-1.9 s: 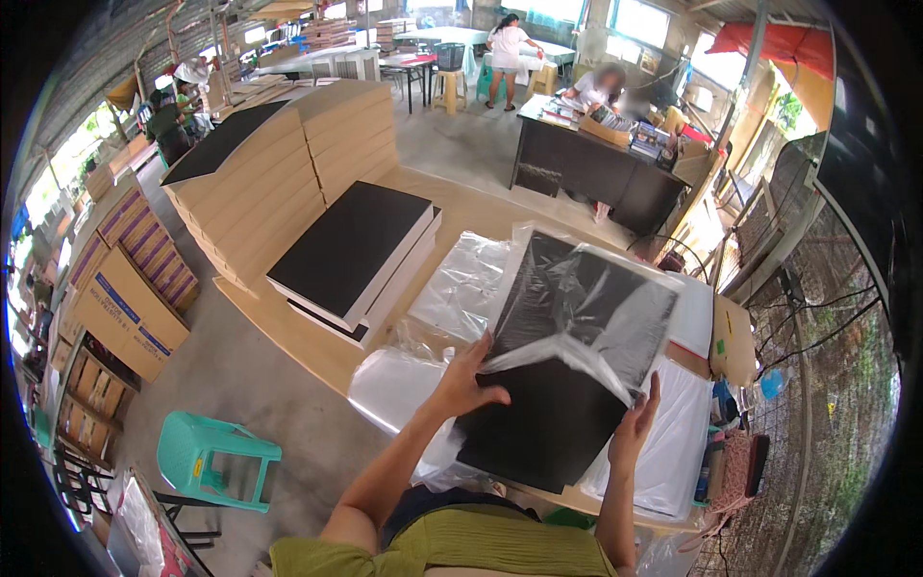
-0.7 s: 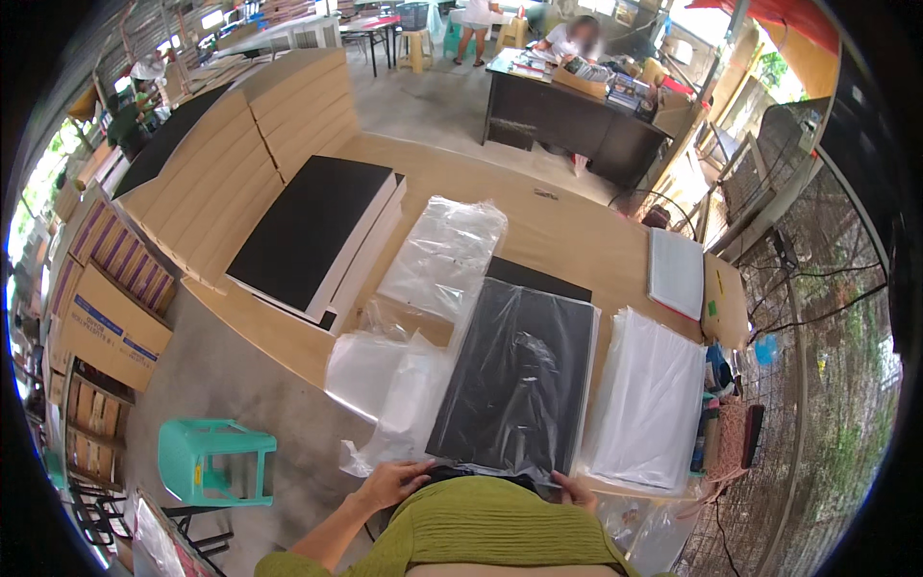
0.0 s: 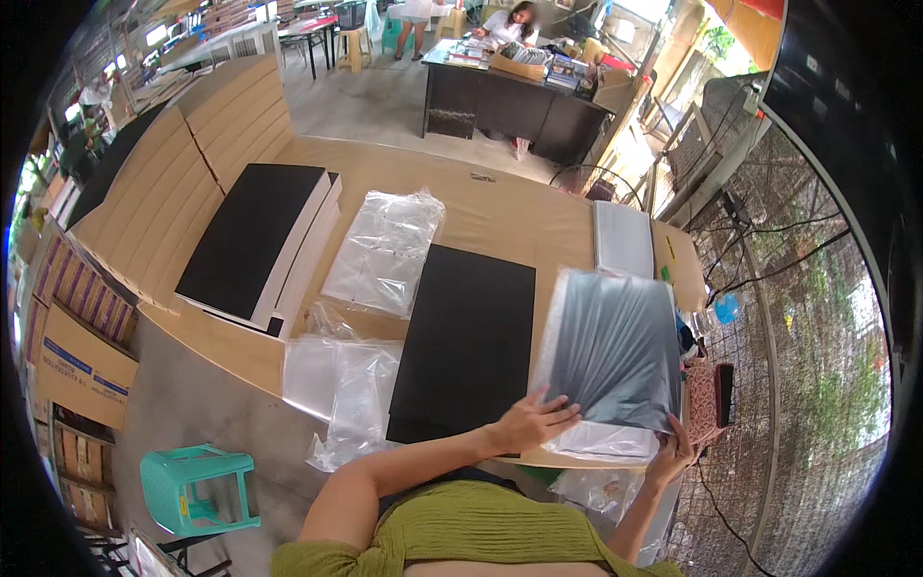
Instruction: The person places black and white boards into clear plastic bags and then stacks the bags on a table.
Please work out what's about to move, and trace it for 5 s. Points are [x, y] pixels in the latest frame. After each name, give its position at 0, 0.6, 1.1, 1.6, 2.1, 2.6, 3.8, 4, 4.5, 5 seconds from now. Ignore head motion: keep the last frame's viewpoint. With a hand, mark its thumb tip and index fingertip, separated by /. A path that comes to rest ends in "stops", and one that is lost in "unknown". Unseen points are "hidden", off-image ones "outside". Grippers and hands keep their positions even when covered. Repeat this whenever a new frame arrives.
black board: [614, 351] [617, 375] [612, 378] [609, 389] stops
clear plastic bag: [611, 349] [615, 375] [610, 379] [609, 389] stops
clear plastic bag: [353, 401] [353, 401] [353, 401] [351, 395] [336, 401] [339, 396] [345, 403] [449, 410] [472, 425] [441, 407]
left hand: [555, 430]/[577, 417] [564, 465]/[573, 463] [413, 369]/[415, 364] [355, 357]/[341, 361] [333, 366]/[325, 360] [348, 346]/[334, 339] [256, 380]/[286, 360] [367, 437]/[385, 414] [379, 457]/[397, 446] [318, 374]/[341, 377]
right hand: [673, 433]/[671, 418] [661, 457]/[661, 445] [645, 405]/[646, 397] [477, 361]/[468, 352] [347, 349]/[337, 334] [369, 326]/[365, 322] [493, 387]/[460, 385] [535, 350]/[507, 359] [584, 368]/[557, 368] [551, 397]/[530, 397]

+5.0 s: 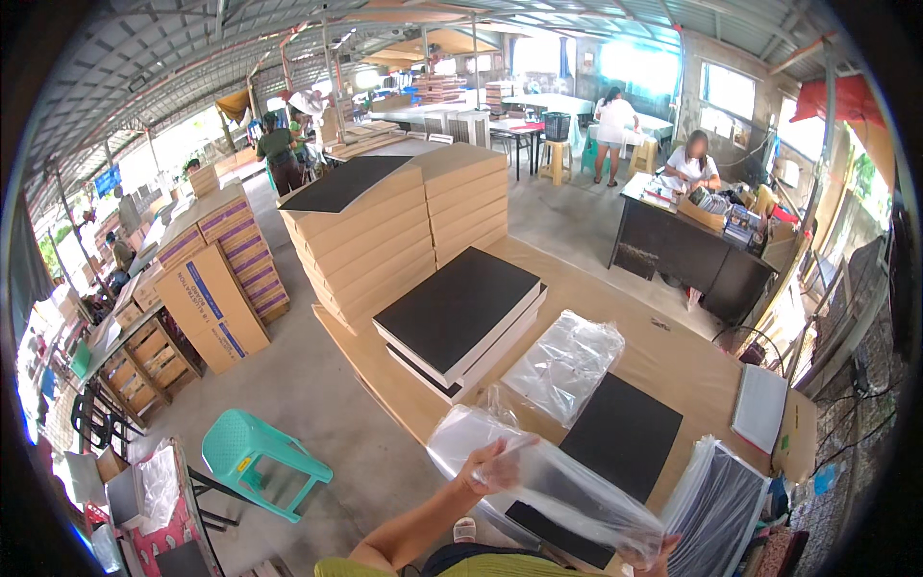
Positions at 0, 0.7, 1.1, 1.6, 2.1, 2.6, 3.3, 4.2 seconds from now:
black and white board: [613, 450] [613, 450] [606, 453] [609, 455] [617, 459] [626, 463] [667, 452] [650, 403]
clear plastic bag: [574, 499] [566, 524] [562, 537] [561, 520] [578, 516] [584, 524] [657, 448] [655, 388]
left hand: [490, 438]/[510, 447] [521, 494]/[525, 476] [515, 506]/[518, 485] [518, 485]/[529, 468] [538, 481]/[536, 464] [533, 493]/[544, 462] [582, 408]/[596, 364] [567, 412]/[565, 408]
right hand: [655, 524]/[638, 520] [624, 539]/[635, 525] [617, 551]/[626, 535] [604, 553]/[607, 538] [623, 544]/[632, 528] [637, 548]/[643, 540] [742, 470]/[742, 466] [695, 444]/[680, 449]

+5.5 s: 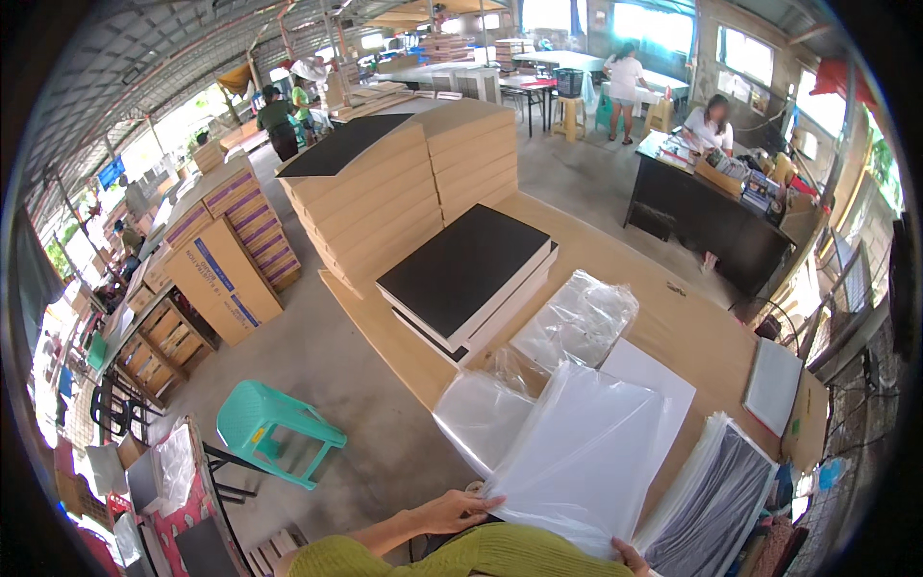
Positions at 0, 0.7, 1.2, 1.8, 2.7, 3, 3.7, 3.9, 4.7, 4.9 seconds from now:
black and white board: [580, 456] [763, 486] [731, 506] [690, 498] stops
clear plastic bag: [580, 456] [763, 486] [731, 506] [690, 498] stops
clear plastic bag: hidden hidden hidden [502, 425] [488, 429] [487, 434] [489, 436] [495, 435] [550, 446] [612, 479]
left hand: [484, 515]/[508, 497] [645, 537]/[670, 528] [638, 565]/[662, 560] [488, 419]/[490, 409] [490, 412]/[479, 399] [433, 481]/[433, 469] [526, 399]/[525, 390] [535, 441]/[528, 456] [473, 398]/[501, 401] [512, 480]/[514, 485]
right hand: [616, 557]/[617, 544] outside outside [710, 496]/[712, 485] [504, 410]/[507, 402] [537, 389]/[537, 384] [548, 391]/[547, 388] [543, 405]/[544, 401] [614, 439]/[601, 444] [688, 449]/[676, 445]

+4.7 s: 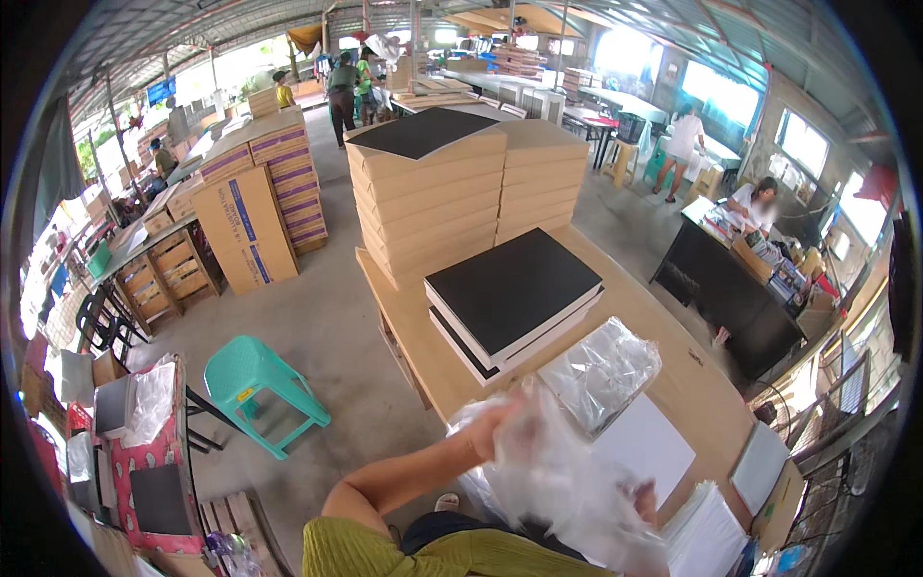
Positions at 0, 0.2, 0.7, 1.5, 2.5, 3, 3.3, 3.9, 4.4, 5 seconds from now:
black and white board: [642, 444] [642, 444] [642, 444] [618, 479] [677, 478] [687, 433] [690, 424] [590, 478] [584, 484] [618, 490]
clear plastic bag: [570, 483] [614, 525] [587, 510] [566, 539] [676, 478] [701, 427] [708, 403] [593, 471] [582, 484] [616, 489]
left hand: [528, 427]/[550, 434] [541, 511]/[536, 515] [560, 422]/[573, 451] [531, 500]/[543, 482] [628, 413]/[649, 397] [639, 402]/[642, 397] [642, 407]/[637, 392] [502, 480]/[511, 470] [471, 512]/[498, 486] [536, 534]/[562, 516]
right hand: [631, 488]/[616, 490] [687, 509]/[676, 504] [664, 567]/[626, 562] [605, 569]/[614, 559] [735, 523]/[732, 521] [734, 479]/[721, 490] [726, 476]/[747, 469] [620, 553]/[628, 528] [579, 575]/[588, 553] outside/[631, 566]

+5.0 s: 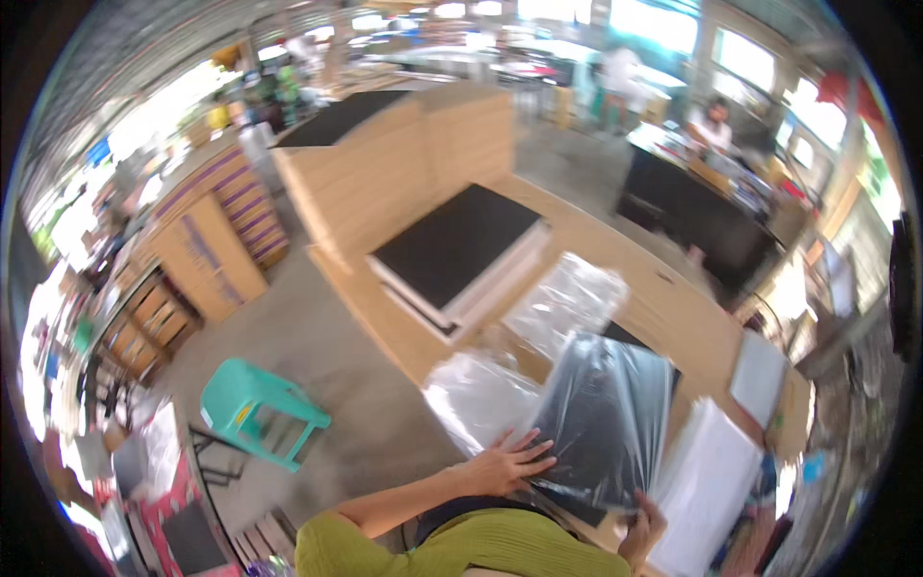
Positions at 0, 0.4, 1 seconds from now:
black and white board: [606, 421] [717, 468] [712, 490]
clear plastic bag: [606, 421] [717, 468] [712, 490]
left hand: [530, 481]/[552, 457] [638, 514]/[660, 512] [631, 550]/[646, 547]
right hand: [639, 514]/[641, 497] [716, 558]/[724, 543] outside/[706, 576]

